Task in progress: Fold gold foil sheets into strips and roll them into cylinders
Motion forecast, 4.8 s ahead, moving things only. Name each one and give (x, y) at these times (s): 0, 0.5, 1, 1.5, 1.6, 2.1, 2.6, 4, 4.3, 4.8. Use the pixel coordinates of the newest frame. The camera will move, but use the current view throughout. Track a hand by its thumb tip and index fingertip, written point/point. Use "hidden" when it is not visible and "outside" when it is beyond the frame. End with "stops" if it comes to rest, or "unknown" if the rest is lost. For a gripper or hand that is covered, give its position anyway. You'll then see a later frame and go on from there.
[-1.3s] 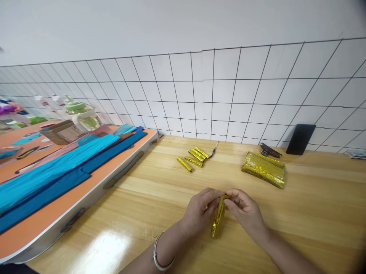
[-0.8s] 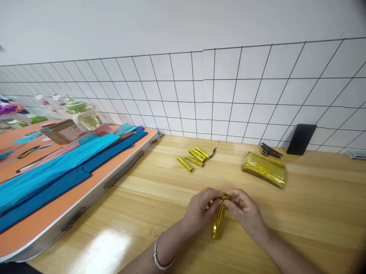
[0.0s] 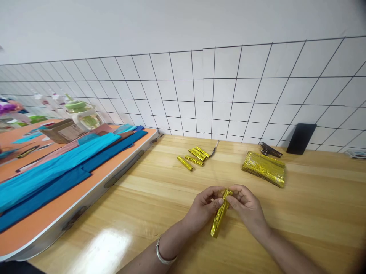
gold foil tube: (221, 214) (219, 210) (226, 184) (227, 182) (226, 182) (219, 185) (224, 191) (225, 196) (225, 195) (224, 189)
left hand: (224, 201)/(225, 193) (224, 202)/(226, 191) (213, 190)/(211, 180) (214, 190)/(210, 185) (214, 190)/(212, 184) (203, 182)/(201, 184) (207, 186)/(206, 186) (218, 196)/(212, 186) (221, 197)/(219, 188) (215, 192)/(212, 182)
right hand: (228, 198)/(229, 193) (229, 197)/(230, 196) (245, 184)/(246, 185) (245, 184)/(247, 184) (245, 184)/(246, 184) (237, 190)/(237, 194) (231, 197)/(233, 183) (229, 200)/(224, 190) (228, 201)/(225, 191) (236, 189)/(233, 182)

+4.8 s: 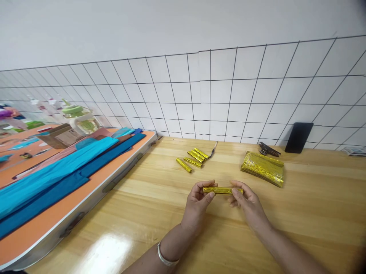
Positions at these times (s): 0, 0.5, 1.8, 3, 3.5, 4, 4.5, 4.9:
gold foil tube: (222, 190) (225, 189) (222, 192) (216, 185) (216, 194) (220, 199) stops
left hand: (214, 194)/(211, 184) (206, 186)/(210, 184) (204, 185)/(210, 182) (209, 188)/(205, 179) (215, 200)/(213, 189) (220, 206)/(220, 194) (222, 208)/(221, 191) (222, 208)/(222, 192)
right hand: (234, 190)/(232, 183) (236, 191)/(232, 187) (228, 199)/(227, 195) (234, 191)/(230, 185) (222, 205)/(217, 195) (219, 209)/(214, 204) (218, 213)/(212, 207) (218, 212)/(214, 210)

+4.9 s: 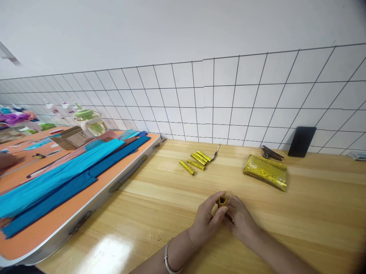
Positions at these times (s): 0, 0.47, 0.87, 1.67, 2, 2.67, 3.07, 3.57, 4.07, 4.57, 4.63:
gold foil tube: (223, 203) (223, 203) (218, 197) (219, 198) (203, 186) (214, 189) (226, 201) (223, 199) (219, 199) (222, 185) (222, 186)
left hand: (224, 210)/(224, 194) (224, 209)/(225, 198) (221, 201)/(221, 192) (224, 203)/(223, 196) (210, 189)/(207, 182) (216, 198)/(217, 190) (223, 208)/(227, 202) (220, 204)/(224, 199) (215, 199)/(221, 197) (210, 190)/(203, 175) (209, 190)/(203, 177)
right hand: (221, 214)/(217, 212) (221, 214)/(217, 209) (221, 215)/(216, 209) (221, 215)/(215, 207) (221, 214)/(217, 207) (229, 201)/(229, 189) (230, 204)/(231, 193) (235, 203)/(232, 195) (233, 199)/(229, 200) (238, 194)/(235, 190) (238, 195)/(235, 191)

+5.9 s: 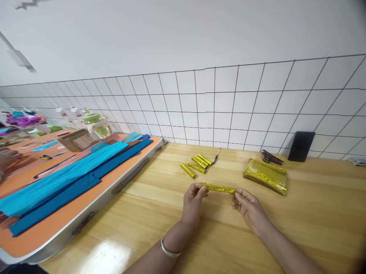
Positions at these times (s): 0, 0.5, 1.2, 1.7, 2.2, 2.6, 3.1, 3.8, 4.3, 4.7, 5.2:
gold foil tube: (218, 189) (222, 190) (221, 190) (223, 195) (223, 198) (224, 199) (222, 199) (222, 200) (222, 196) stops
left hand: (205, 187)/(204, 188) (208, 189)/(208, 192) (206, 188)/(206, 193) (209, 188)/(209, 193) (214, 192)/(211, 194) (215, 193)/(213, 196) (218, 197)/(213, 187) (219, 201)/(216, 194) (216, 196)/(213, 190) stops
right hand: (238, 195)/(235, 193) (238, 195)/(236, 194) (238, 194)/(237, 198) (231, 199)/(234, 185) (228, 205)/(225, 195) (229, 205)/(226, 195) (228, 206)/(224, 196) (227, 207)/(224, 197) (230, 200)/(230, 192) (231, 200)/(230, 193) (231, 201)/(229, 196)

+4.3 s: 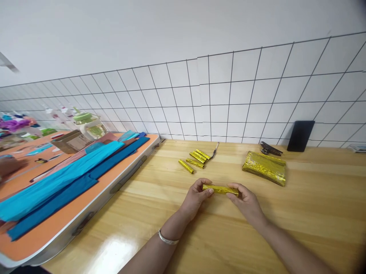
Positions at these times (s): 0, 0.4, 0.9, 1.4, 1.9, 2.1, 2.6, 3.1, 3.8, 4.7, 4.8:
gold foil tube: (221, 190) (221, 190) (220, 189) (221, 190) (221, 189) (220, 188) (221, 188) (218, 186) (177, 166) (186, 166) (189, 166)
gold foil tube: (186, 166) (186, 166) (186, 166) (186, 166) (186, 166) (186, 166) (186, 166) (186, 166) (186, 166) (186, 166) (195, 165)
left hand: (213, 190)/(211, 185) (213, 190)/(212, 186) (212, 189)/(212, 186) (212, 189)/(211, 188) (209, 185)/(209, 182) (211, 187)/(210, 184) (214, 190)/(212, 184) (210, 186)/(208, 181) (177, 169)/(174, 166) (192, 173)/(191, 170) (197, 175)/(195, 170)
right hand: (229, 194)/(228, 186) (230, 194)/(229, 187) (230, 195)/(227, 190) (230, 194)/(229, 191) (229, 195)/(231, 196) (230, 193)/(233, 186) (231, 192)/(232, 186) (230, 193)/(232, 181) (230, 195)/(228, 188) (230, 197)/(227, 192) (230, 197)/(227, 192)

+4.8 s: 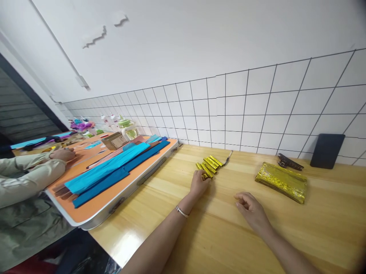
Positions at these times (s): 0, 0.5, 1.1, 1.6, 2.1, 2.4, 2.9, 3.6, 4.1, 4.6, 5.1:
gold foil tube: (201, 170) (202, 169) (209, 169) (209, 169) (209, 169) (209, 169) (210, 171) (211, 171) (211, 168) stops
gold foil tube: (206, 170) (208, 169) (211, 166) (211, 166) (211, 166) (211, 166) (211, 167) (212, 168) (213, 165) stops
gold foil tube: (209, 167) (210, 166) (212, 163) (212, 163) (212, 163) (212, 163) (211, 164) (212, 165) (213, 162) (214, 160) (211, 162)
gold foil tube: (216, 161) (216, 161) (222, 156) (223, 157) (213, 159) (212, 158) stops
left hand: (209, 180)/(206, 175) (213, 178)/(212, 174) (214, 164)/(216, 162) (224, 156)/(225, 154) (213, 155)/(213, 153) (198, 151)/(201, 150) (201, 152)/(202, 149) (217, 176)/(210, 161) (216, 170)/(212, 159) (217, 168)/(213, 158) (234, 191)/(233, 183)

